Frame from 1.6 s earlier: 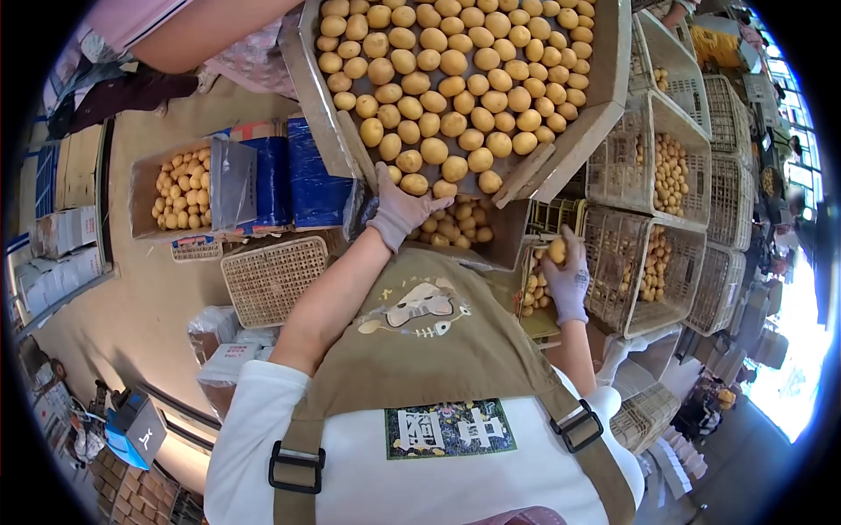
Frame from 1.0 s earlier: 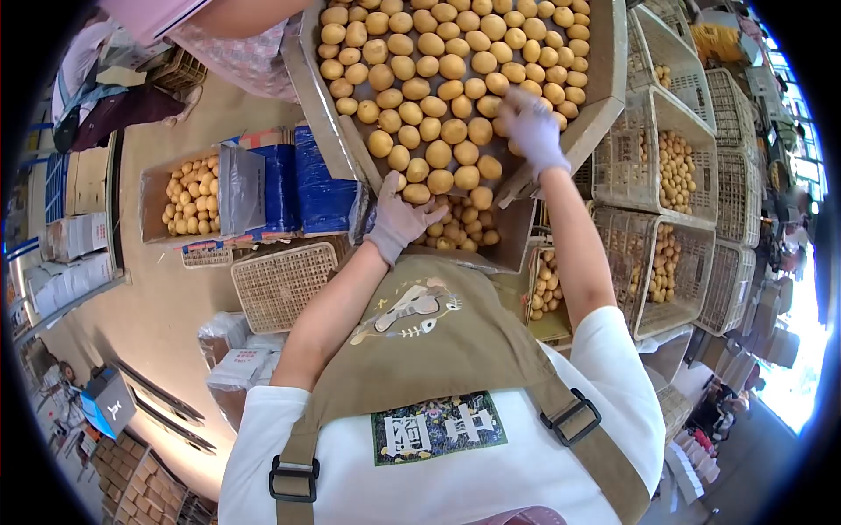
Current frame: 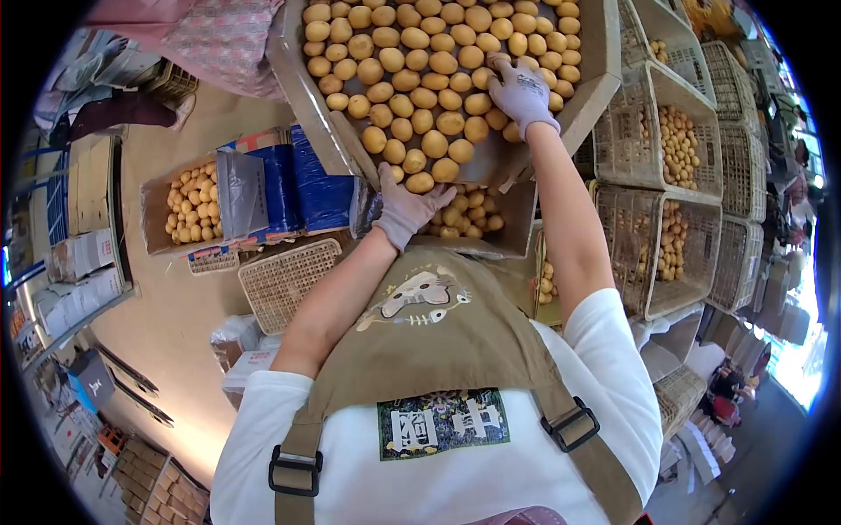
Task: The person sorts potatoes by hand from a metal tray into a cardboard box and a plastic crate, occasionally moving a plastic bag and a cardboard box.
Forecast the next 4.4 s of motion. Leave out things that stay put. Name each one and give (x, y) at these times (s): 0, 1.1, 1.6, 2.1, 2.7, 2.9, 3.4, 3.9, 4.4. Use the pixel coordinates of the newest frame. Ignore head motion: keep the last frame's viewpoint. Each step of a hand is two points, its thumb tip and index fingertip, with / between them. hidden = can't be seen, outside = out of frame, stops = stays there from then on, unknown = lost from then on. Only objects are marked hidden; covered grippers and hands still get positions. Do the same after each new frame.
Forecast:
left hand: (383, 159)/(426, 158) (390, 163)/(426, 161) (393, 164)/(426, 161) (405, 165)/(413, 157) (377, 154)/(420, 153) (373, 152)/(421, 146) (377, 156)/(426, 152) (401, 162)/(425, 163) (399, 157)/(425, 157)
right hand: (497, 77)/(502, 55) (463, 162)/(463, 132) (462, 149)/(461, 126) (458, 159)/(456, 119) (477, 53)/(478, 41) (463, 43)/(478, 25) (567, 233)/(578, 214) (461, 142)/(466, 112) (429, 140)/(416, 115)

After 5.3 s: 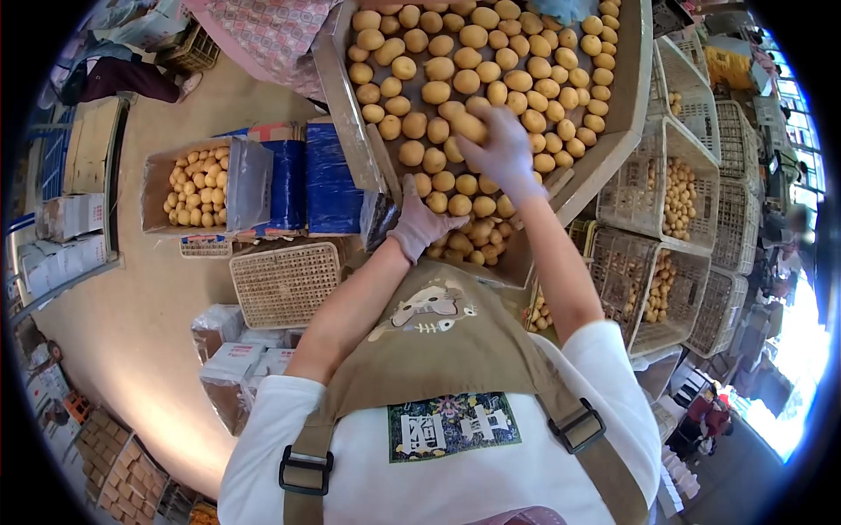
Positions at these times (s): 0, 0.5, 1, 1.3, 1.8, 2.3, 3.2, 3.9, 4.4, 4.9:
large yellow potato: (436, 92) (436, 92) (441, 97) (575, 199) hidden hidden hidden hidden hidden hidden
left hand: (440, 183)/(442, 168) (469, 217)/(440, 169) (421, 175)/(434, 165) (471, 219)/(436, 174) (453, 198)/(451, 182) (414, 176)/(445, 180) (415, 172)/(454, 176) (416, 185)/(451, 175) (417, 176)/(443, 170) (442, 212)/(440, 193)
right hand: (465, 141)/(479, 115) (528, 178)/(536, 160) (470, 94)/(445, 86) (568, 188)/(540, 176) (547, 226)/(550, 208) (530, 164)/(530, 152) (530, 179)/(557, 162) (499, 178)/(509, 151) (493, 201)/(493, 190) (500, 170)/(501, 156)

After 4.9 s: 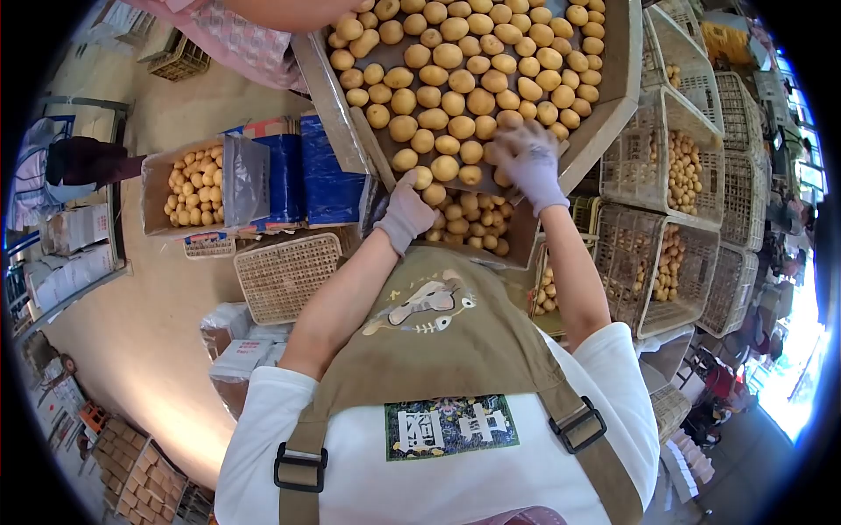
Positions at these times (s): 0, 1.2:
left hand: (436, 193)/(433, 173) (393, 152)/(437, 153)
right hand: (490, 144)/(490, 131) (613, 104)/(620, 85)

